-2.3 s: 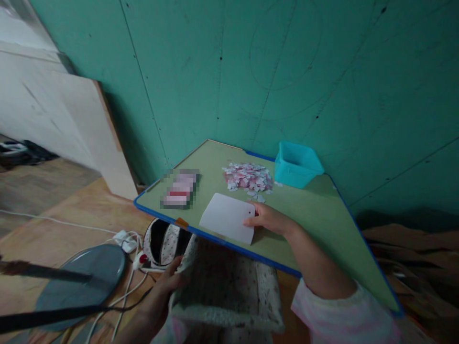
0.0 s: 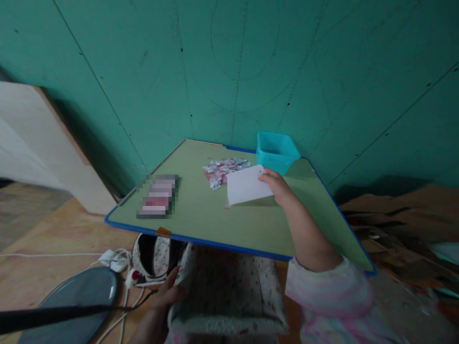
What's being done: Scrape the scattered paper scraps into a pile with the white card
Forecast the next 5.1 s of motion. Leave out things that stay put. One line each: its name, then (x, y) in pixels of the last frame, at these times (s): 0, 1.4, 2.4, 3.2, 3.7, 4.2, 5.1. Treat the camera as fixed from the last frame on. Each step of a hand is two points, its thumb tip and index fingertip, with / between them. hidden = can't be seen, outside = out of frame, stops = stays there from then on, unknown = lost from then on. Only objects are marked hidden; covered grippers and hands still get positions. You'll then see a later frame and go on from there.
white plastic card: (248, 185) (255, 174) (230, 193) (213, 221) (214, 217) (262, 164) (251, 174)
fabric-lined wicker basket: (228, 290) (229, 292) (228, 289) (220, 286) (224, 285) (226, 287) (229, 290)
right hand: (259, 179)/(256, 175) (267, 171)/(264, 169) (243, 199)/(240, 191) (233, 226)/(230, 220) (234, 223)/(232, 217) (273, 163)/(272, 163) (264, 168)/(268, 175)

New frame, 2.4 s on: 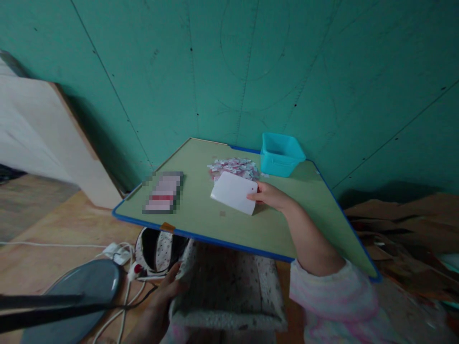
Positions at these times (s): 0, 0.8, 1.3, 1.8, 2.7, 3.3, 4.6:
white plastic card: (234, 192) (216, 219) (217, 215) (266, 165) (255, 174) (247, 173) (247, 179)
right hand: (246, 198)/(244, 190) (235, 225)/(233, 219) (237, 221)/(235, 216) (277, 164)/(276, 164) (269, 169)/(272, 176) (259, 173)/(261, 178) (259, 173)/(260, 179)

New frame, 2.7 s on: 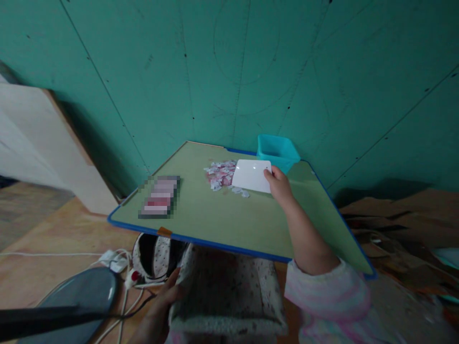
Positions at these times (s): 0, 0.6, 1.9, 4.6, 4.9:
white plastic card: (252, 176) (243, 175) (243, 181) (222, 193) (218, 203)
fabric-lined wicker basket: (228, 291) (229, 291) (229, 291) (221, 286) (218, 285)
left hand: (185, 288)/(178, 271) (185, 285)/(187, 268) (186, 286)/(183, 265) (180, 288)/(179, 268) (175, 288)/(179, 268)
right hand: (264, 170)/(268, 177) (255, 175)/(257, 179) (255, 175)/(256, 180) (236, 199)/(235, 197) (234, 209)/(234, 208)

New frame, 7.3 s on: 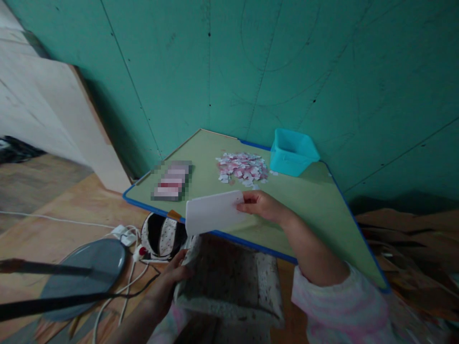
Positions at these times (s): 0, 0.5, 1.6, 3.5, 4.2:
white plastic card: (214, 212) (275, 162) (247, 183) (252, 174) (247, 181)
right hand: (237, 209)/(234, 208) (290, 166)/(289, 164) (261, 181)/(257, 175) (267, 176)/(265, 170) (262, 181)/(259, 176)

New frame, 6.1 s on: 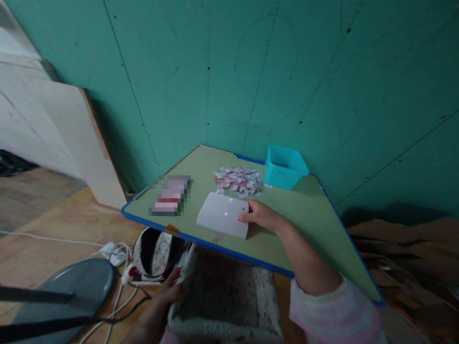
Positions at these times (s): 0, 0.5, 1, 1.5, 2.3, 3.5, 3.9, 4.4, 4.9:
white plastic card: (223, 215) (220, 221) (219, 227) (237, 193) (262, 178) (244, 189) (241, 193) (240, 193) (247, 195)
fabric-lined wicker basket: hidden (222, 292) (222, 293) (224, 293) (230, 297) hidden (230, 299) stops
right hand: (239, 220)/(234, 210) (235, 227)/(230, 216) (237, 234)/(229, 224) (252, 193)/(250, 186) (275, 180)/(273, 179) (259, 187)/(256, 183) (255, 190)/(251, 185) (255, 189)/(252, 185) (261, 189)/(258, 187)

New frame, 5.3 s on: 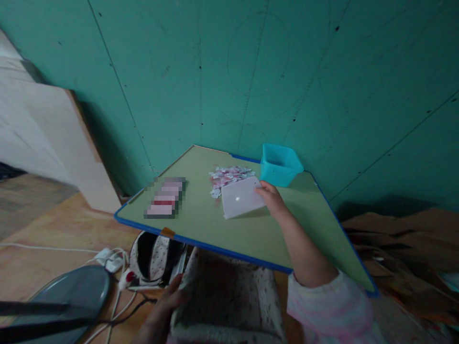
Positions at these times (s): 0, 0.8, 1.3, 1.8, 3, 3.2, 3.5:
white plastic card: (242, 197) (256, 191) (244, 194) (237, 192) (237, 188) stops
fabric-lined wicker basket: (229, 298) (230, 299) (229, 297) (220, 291) (202, 274) stops
left hand: (185, 292)/(188, 275) (185, 291)/(188, 274) (183, 292)/(186, 275) (181, 287)/(180, 269) (166, 275)/(170, 260) (165, 277)/(170, 261) (166, 278)/(170, 266)
right hand: (256, 190)/(254, 189) (271, 184)/(271, 187) (257, 188)/(256, 187) (250, 190)/(248, 186) (249, 188)/(247, 183) stops

